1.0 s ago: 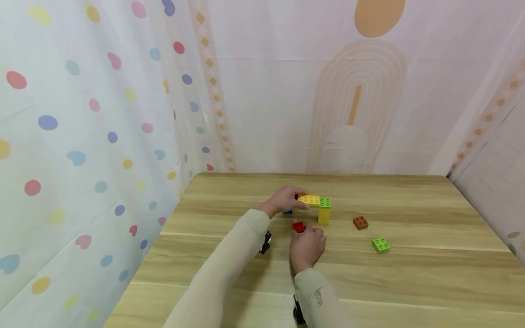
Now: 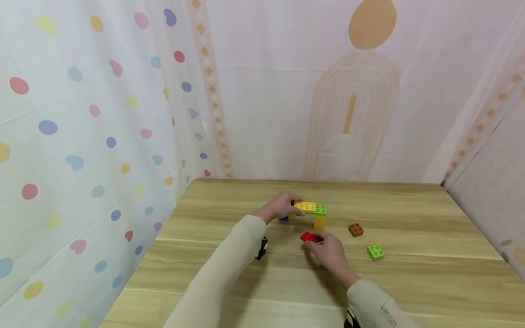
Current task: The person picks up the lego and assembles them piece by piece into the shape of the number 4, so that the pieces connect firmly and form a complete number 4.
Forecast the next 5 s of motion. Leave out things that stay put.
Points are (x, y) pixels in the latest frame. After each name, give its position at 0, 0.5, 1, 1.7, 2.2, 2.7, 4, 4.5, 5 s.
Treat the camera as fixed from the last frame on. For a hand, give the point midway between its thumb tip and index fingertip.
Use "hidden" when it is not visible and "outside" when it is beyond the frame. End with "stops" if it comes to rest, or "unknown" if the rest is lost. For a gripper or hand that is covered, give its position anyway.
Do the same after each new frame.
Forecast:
red lego brick: (308, 237) (330, 211) (326, 205) (321, 206) stops
right hand: (295, 238) (318, 213) (314, 205) (309, 206) stops

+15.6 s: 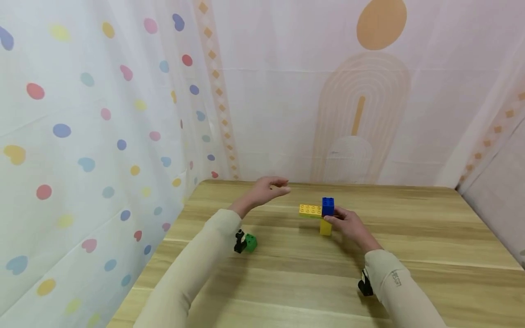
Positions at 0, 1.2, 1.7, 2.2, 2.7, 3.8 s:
dark green lego brick: (250, 242) (250, 242) (250, 243) (250, 238) (260, 219) (294, 194)
left hand: (277, 185) (236, 236) (237, 238) (238, 232) (248, 216) (282, 193)

